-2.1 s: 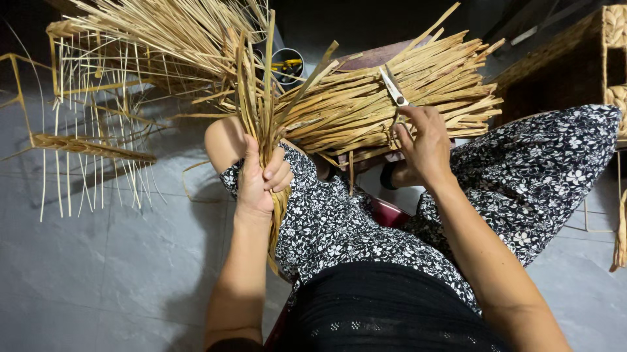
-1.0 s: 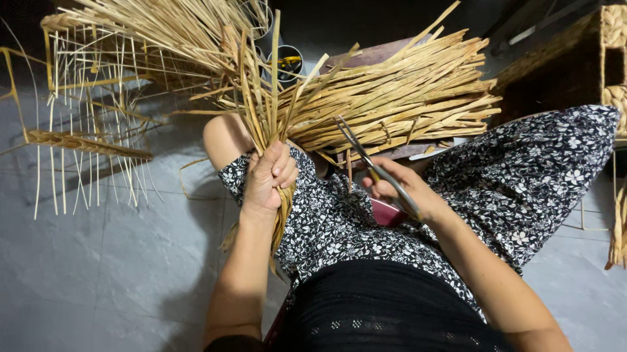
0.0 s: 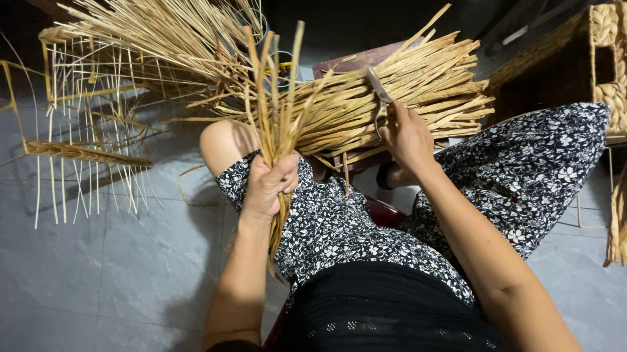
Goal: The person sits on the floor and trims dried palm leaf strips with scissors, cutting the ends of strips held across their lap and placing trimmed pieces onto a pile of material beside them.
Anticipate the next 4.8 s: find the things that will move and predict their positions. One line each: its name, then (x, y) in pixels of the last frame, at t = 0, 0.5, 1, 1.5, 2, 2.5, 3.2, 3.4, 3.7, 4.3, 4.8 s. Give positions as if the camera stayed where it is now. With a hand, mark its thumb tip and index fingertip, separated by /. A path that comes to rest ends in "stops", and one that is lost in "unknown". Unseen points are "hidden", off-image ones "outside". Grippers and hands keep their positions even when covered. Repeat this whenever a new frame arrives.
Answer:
metal scissors: (384, 100) (149, 139) (149, 139) (149, 139) (149, 139) (149, 139) (149, 139) (149, 139) (149, 139) (199, 125) (218, 129)
thick bundle of dried palm strips: (276, 156) (235, 178) (126, 191) outside outside (524, 242) (460, 209) (465, 180) (345, 180) stops
left hand: (293, 157)/(292, 160) (259, 187)/(261, 202) (123, 287)/(116, 185) outside outside (169, 152)/(198, 127) (84, 150)/(107, 136) (92, 144)/(112, 129) (138, 147)/(149, 137) (157, 108)/(161, 104) (189, 109)/(188, 105)
right hand: (383, 130)/(395, 102) (243, 259)/(236, 229) (113, 228)/(132, 220) outside/(30, 192) (186, 270)/(209, 236) (484, 244)/(515, 246) (452, 248)/(487, 244) (451, 234)/(489, 233) (393, 185)/(393, 173) (216, 162)/(222, 134) (235, 160)/(244, 133)

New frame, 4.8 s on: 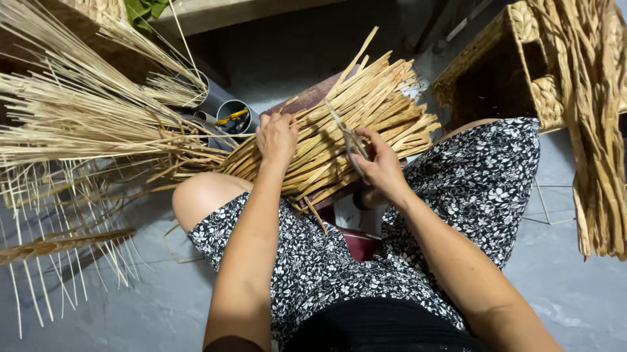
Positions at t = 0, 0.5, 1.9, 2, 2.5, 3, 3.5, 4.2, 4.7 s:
metal scissors: (346, 133) (381, 129) (332, 183) (330, 185) (322, 184) (315, 178) (305, 185) (338, 176) (346, 157)
small bunch of dried palm strips: hidden (312, 138) (308, 161) (306, 165) (297, 176) (304, 176) (299, 180) (283, 174) (265, 141)
left hand: (295, 124)/(292, 121) (299, 152)/(296, 150) (294, 148)/(302, 131) (294, 154)/(299, 138) (302, 161)/(290, 155) (300, 166)/(297, 159) (296, 171)/(293, 169) (278, 152)/(282, 154) (279, 128)/(278, 129)
right hand: (354, 158)/(357, 134) (364, 142)/(369, 131) (323, 205)/(327, 181) (321, 206)/(325, 181) (315, 213)/(329, 174) (302, 208)/(324, 167) (290, 210)/(316, 172) (322, 186)/(334, 168) (340, 164)/(341, 152)

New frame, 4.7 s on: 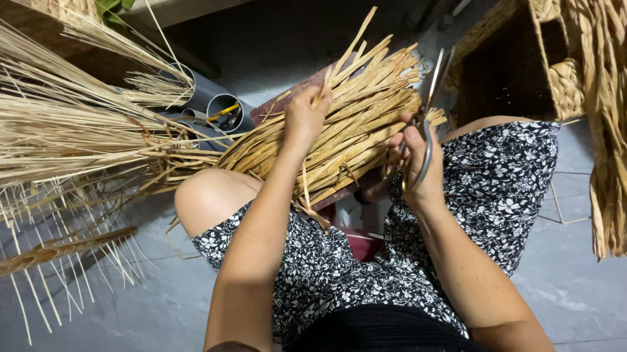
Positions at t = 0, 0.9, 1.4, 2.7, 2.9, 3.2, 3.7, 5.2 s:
metal scissors: (423, 117) (397, 125) (388, 132) (367, 147) (368, 148) (371, 150) (378, 150) (451, 127)
small bunch of dried palm strips: (313, 112) (306, 123) (305, 126) (324, 138) (325, 139) (330, 140) (333, 138) (312, 119)
left hand: (329, 97)/(326, 99) (331, 117)/(326, 112) (335, 121)/(335, 112) (346, 129)/(345, 125) (348, 130)/(348, 125) (356, 133)/(353, 130) (358, 131)/(354, 127) (320, 95)/(326, 99)
right hand: (410, 127)/(403, 116) (375, 143)/(388, 117) (365, 151)/(379, 125) (343, 175)/(368, 138) (344, 175)/(366, 143) (349, 173)/(368, 142) (356, 167)/(370, 141) (431, 138)/(427, 126)

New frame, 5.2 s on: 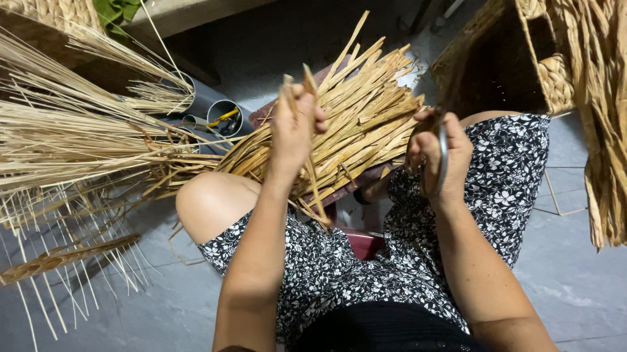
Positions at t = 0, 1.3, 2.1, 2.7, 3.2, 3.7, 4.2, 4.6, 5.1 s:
metal scissors: (440, 119) (466, 105) (405, 132) (381, 133) (382, 134) (386, 135) (439, 116) (436, 116) (449, 106)
small bunch of dried palm strips: (302, 119) (339, 144) (335, 130) (340, 129) (346, 130) (348, 130) (312, 100) (319, 120) (314, 121)
left hand: (308, 94)/(315, 99) (359, 150)/(360, 144) (357, 121)/(354, 116) (363, 123)/(354, 118) (369, 126)/(361, 123) (370, 127)/(366, 124) (327, 79)/(325, 85) (328, 108)/(317, 102) (329, 119)/(324, 115)
right hand: (420, 131)/(417, 120) (421, 122)/(444, 94) (381, 146)/(393, 117) (361, 160)/(384, 123) (361, 162)/(385, 126) (367, 158)/(382, 130) (427, 127)/(419, 115) (424, 129)/(416, 118) (422, 121)/(428, 104)

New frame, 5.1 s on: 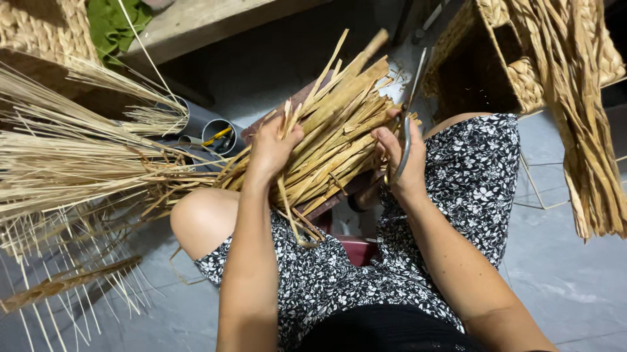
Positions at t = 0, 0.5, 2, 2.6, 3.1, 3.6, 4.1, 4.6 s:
metal scissors: (406, 112) (423, 106) (400, 121) (364, 142) (355, 144) (408, 128) (431, 121) (438, 119)
small bunch of dried palm strips: (285, 135) (290, 158) (340, 157) (321, 146) (322, 145) (315, 140) (344, 156) (343, 152)
left hand: (299, 132)/(295, 128) (304, 159)/(306, 154) (359, 161)/(359, 149) (338, 139)/(340, 139) (340, 139)/(341, 140) (329, 130)/(333, 132) (354, 155)/(345, 145) (348, 151)/(342, 144)
right hand: (382, 128)/(388, 112) (388, 126)/(401, 104) (369, 145)/(387, 118) (345, 165)/(364, 131) (339, 171)/(353, 141) (391, 135)/(390, 127) (420, 127)/(410, 118) (421, 128)/(418, 116)

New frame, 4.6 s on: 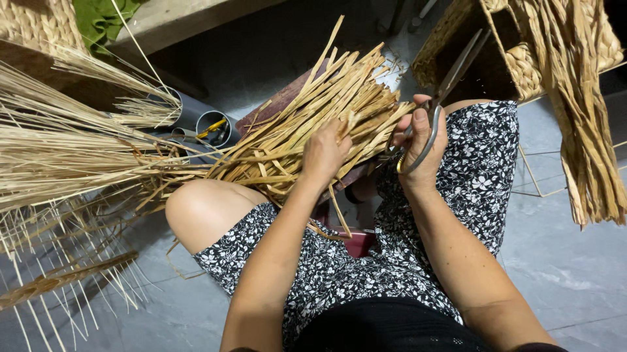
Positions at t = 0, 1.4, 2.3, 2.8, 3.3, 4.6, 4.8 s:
metal scissors: (436, 100) (354, 132) (387, 119) (390, 116) (396, 112) (466, 91) (459, 91)
small bunch of dried palm strips: (342, 137) (316, 127) (304, 106) (291, 109) (298, 108) (331, 130) (340, 134)
left hand: (347, 136)/(340, 129) (335, 123)/(333, 120) (311, 99)/(319, 105) (296, 101)/(289, 100) (306, 104)/(297, 99) (344, 138)/(338, 135) (354, 140)/(353, 134)
right hand: (420, 108)/(416, 98) (335, 162)/(353, 125) (366, 134)/(371, 123) (372, 131)/(374, 123) (376, 128)/(380, 117) (427, 104)/(448, 83) (424, 106)/(442, 86)

